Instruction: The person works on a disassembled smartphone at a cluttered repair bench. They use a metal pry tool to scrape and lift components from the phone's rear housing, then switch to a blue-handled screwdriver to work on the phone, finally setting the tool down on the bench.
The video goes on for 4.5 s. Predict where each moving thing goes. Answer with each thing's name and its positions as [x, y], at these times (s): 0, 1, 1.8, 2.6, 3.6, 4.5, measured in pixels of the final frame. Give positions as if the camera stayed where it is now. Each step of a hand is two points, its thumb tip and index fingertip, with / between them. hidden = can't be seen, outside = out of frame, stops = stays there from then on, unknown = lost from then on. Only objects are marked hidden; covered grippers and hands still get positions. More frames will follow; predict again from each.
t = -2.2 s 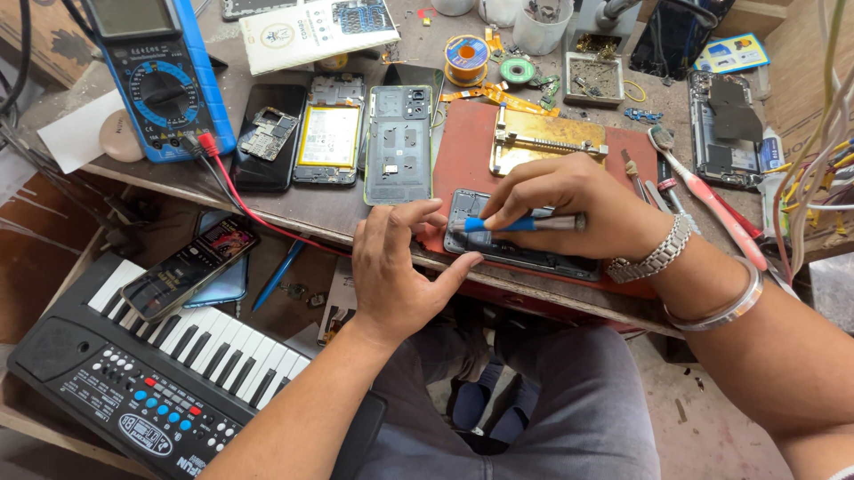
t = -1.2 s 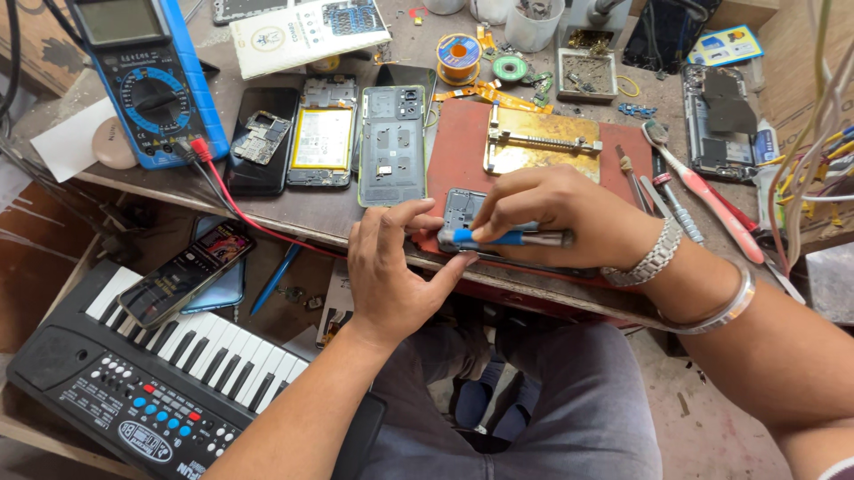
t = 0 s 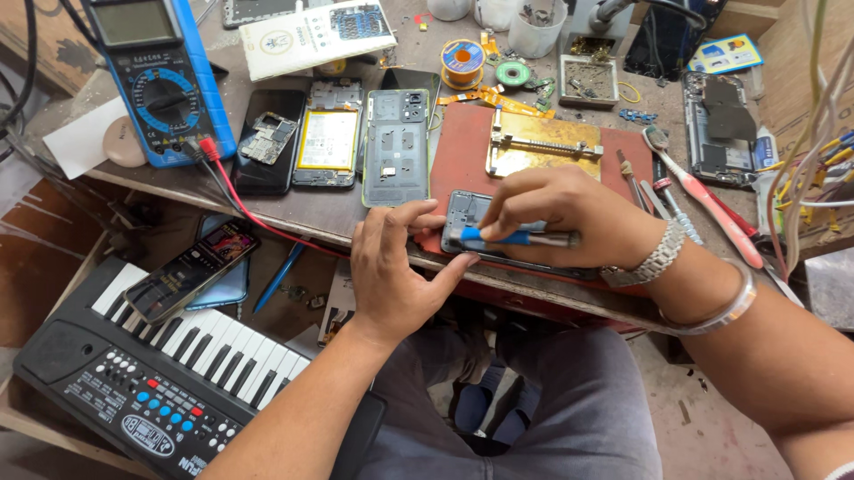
blue-handled metal pry tool: [512, 236] [514, 224] [512, 227] [684, 178] [665, 225] [522, 204]
left hand: [471, 258]/[431, 203] [474, 257]/[430, 204] [474, 259]/[432, 204] [476, 238]/[442, 194] [473, 232]/[443, 187] [483, 249]/[439, 198]
right hand: [508, 254]/[492, 243] [504, 242]/[494, 233] [506, 243]/[494, 233] [649, 193]/[653, 166] [680, 213]/[664, 178] [506, 221]/[496, 207]

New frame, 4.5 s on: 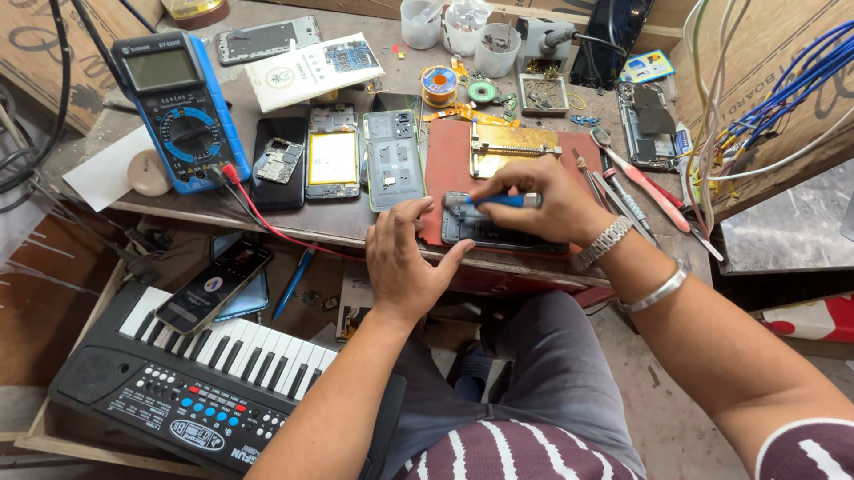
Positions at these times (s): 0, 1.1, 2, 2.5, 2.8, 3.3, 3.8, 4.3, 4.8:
blue-handled metal pry tool: [499, 201] [498, 193] [495, 208] [494, 216] [493, 229] [522, 244] [520, 254] [561, 269] [554, 284]
left hand: [470, 244]/[428, 202] [467, 247]/[426, 206] [466, 246]/[427, 206] [473, 257]/[431, 207] [475, 261]/[432, 210] [476, 262]/[433, 209] [473, 262]/[433, 208] stops
right hand: [487, 217]/[476, 206] [491, 215]/[479, 200] [484, 226]/[474, 213] [492, 237]/[478, 225] [495, 249]/[477, 236] [509, 263]/[500, 248] [518, 271]/[508, 251] [542, 275]/[545, 262] [531, 288]/[539, 271]

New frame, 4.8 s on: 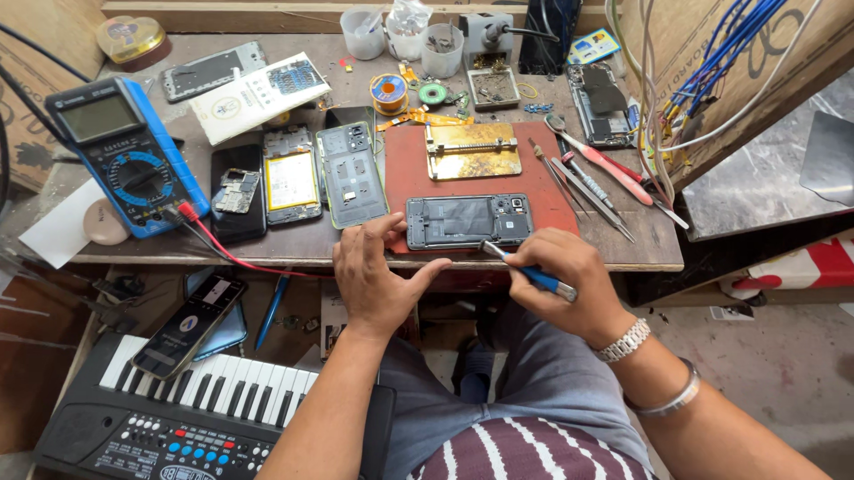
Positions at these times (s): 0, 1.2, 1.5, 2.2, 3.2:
blue-handled metal pry tool: [534, 273] [575, 249] [566, 198] [597, 168] [581, 167]
left hand: [447, 263]/[397, 218] [441, 265]/[392, 220] [439, 265]/[391, 219] [431, 256]/[386, 212] [423, 237]/[381, 197]
right hand: [512, 280]/[516, 262] [556, 244]/[557, 237] [551, 198]/[554, 183] [608, 193]/[593, 165] [596, 190]/[599, 172]

